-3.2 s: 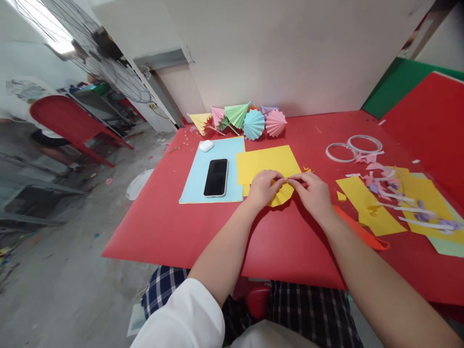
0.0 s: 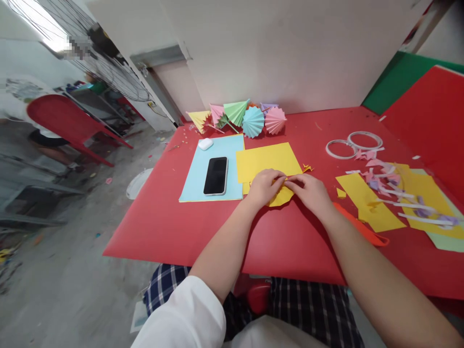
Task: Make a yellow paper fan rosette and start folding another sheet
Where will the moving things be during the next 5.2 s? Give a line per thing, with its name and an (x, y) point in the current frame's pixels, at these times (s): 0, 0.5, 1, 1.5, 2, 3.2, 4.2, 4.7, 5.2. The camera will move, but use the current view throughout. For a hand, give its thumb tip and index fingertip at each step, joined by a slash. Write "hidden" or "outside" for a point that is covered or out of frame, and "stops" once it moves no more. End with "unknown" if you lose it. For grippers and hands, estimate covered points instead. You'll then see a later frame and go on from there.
yellow pleated paper rosette: (280, 190) (279, 189) (280, 187) (280, 183) (279, 185) (278, 179) stops
right hand: (286, 182)/(286, 182) (290, 181)/(286, 179) (294, 179)/(287, 175) (294, 175)/(288, 172) (294, 177)/(283, 175) (295, 172)/(293, 172) (292, 176)/(290, 172) (292, 176)/(289, 171) (290, 176)/(287, 170)

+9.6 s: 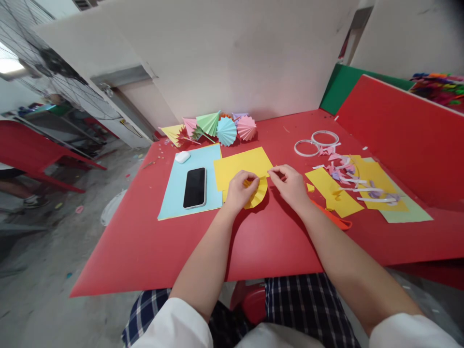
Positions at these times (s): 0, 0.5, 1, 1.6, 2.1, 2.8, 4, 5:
yellow pleated paper rosette: (255, 191) (257, 193) (255, 192) (256, 191) (256, 190) (256, 187) (255, 186) (252, 178)
left hand: (257, 179)/(257, 182) (260, 183)/(260, 185) (258, 180)/(259, 182) (257, 181)/(258, 182) (256, 181)/(257, 182) (253, 178)/(257, 176) (251, 177)/(256, 175) (241, 169)/(232, 160)

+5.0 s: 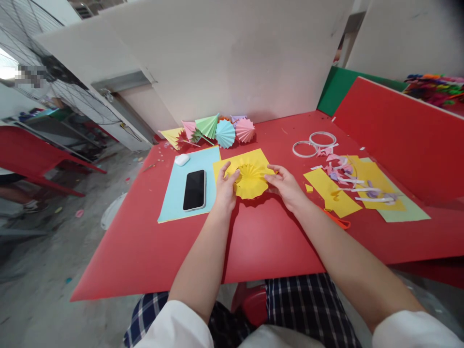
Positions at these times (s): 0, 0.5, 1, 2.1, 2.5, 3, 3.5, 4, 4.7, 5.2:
yellow pleated paper rosette: (251, 180) (248, 175) (250, 177) (254, 183) (255, 184) (255, 186) (255, 193) stops
left hand: (240, 171)/(231, 162) (238, 171)/(228, 163) (237, 170)/(225, 162) (255, 178)/(255, 180) (255, 178)/(255, 179) (257, 179)/(256, 178) (257, 181)/(259, 182) (256, 182)/(258, 184) stops
right hand: (265, 175)/(268, 168) (266, 178)/(266, 175) (266, 178)/(263, 173) (263, 179)/(261, 174) (264, 178)/(262, 175) (265, 177)/(263, 178) (263, 180)/(261, 181) (263, 180)/(261, 182) (266, 182)/(263, 183) (268, 181)/(266, 183)

